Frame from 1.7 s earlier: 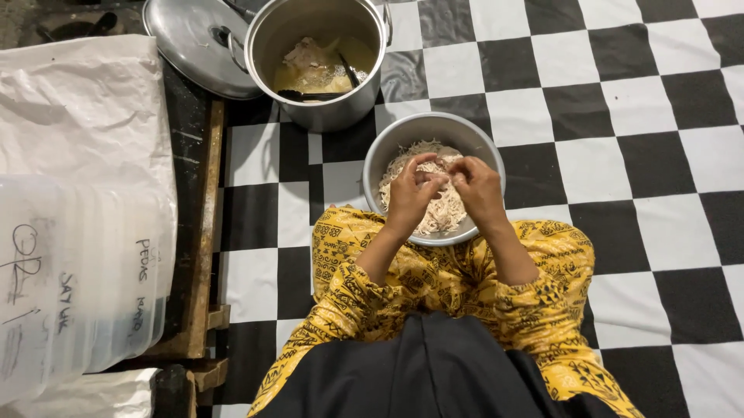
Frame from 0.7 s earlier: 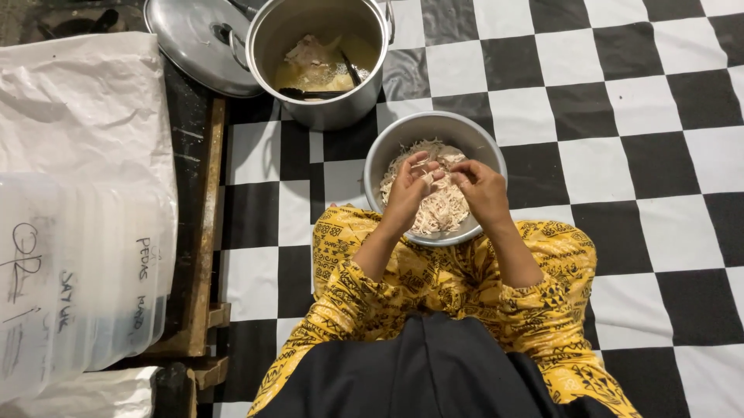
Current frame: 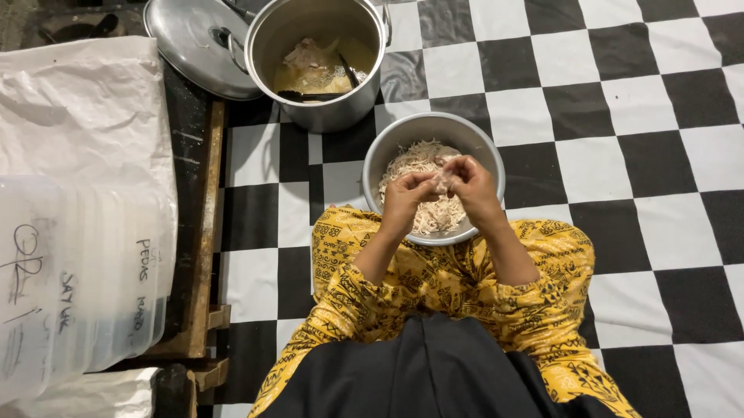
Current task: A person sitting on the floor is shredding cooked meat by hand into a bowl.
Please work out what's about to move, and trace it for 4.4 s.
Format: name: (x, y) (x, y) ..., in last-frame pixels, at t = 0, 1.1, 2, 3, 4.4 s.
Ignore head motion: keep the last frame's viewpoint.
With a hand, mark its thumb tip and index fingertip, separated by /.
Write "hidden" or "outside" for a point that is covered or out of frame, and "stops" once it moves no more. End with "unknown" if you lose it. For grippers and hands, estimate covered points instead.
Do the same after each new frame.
small piece of cooked chicken: (441, 180) (440, 176) (447, 173) (429, 170) (430, 171)
left hand: (435, 181)/(433, 173) (440, 186)/(438, 172) (433, 184)/(429, 184) (421, 171)/(423, 167) (429, 176)/(429, 171)
right hand: (446, 180)/(445, 167) (451, 184)/(448, 176) (445, 172)/(452, 170) (438, 163)/(442, 158) (432, 178)/(426, 155)

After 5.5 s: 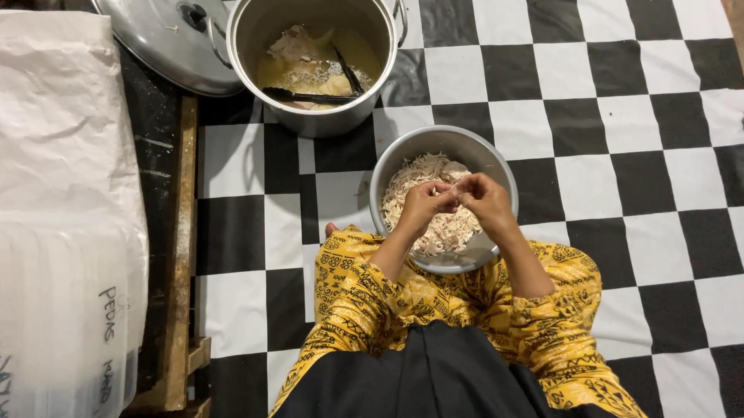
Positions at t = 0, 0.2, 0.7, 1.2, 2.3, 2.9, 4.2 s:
left hand: (456, 193)/(452, 188) (454, 192)/(450, 185) (453, 196)/(447, 186) (452, 190)/(447, 182) (449, 198)/(449, 181) (441, 198)/(444, 178) (451, 190)/(442, 171)
right hand: (459, 198)/(460, 184) (461, 195)/(458, 184) (456, 196)/(454, 183) (452, 196)/(456, 179) (454, 200)/(450, 188) (482, 197)/(470, 195) (458, 202)/(458, 188)

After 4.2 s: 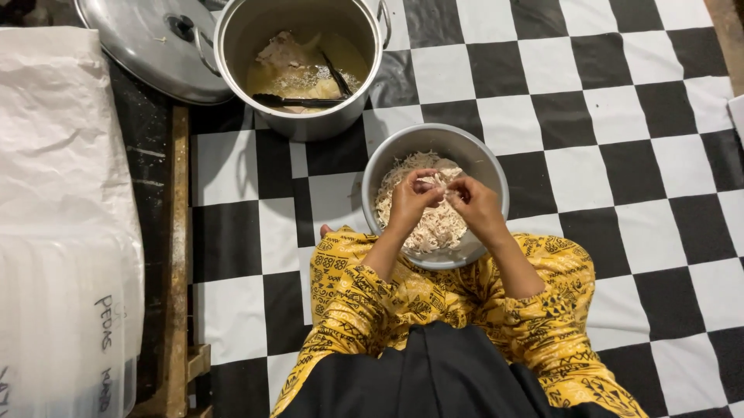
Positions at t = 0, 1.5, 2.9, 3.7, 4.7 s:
left hand: (442, 190)/(432, 171) (447, 193)/(442, 184) (445, 189)/(439, 183) (440, 190)/(434, 172) (444, 188)/(441, 167)
right hand: (449, 201)/(449, 187) (443, 200)/(444, 192) (446, 192)/(447, 183) (453, 187)/(448, 180) (447, 185)/(443, 175)

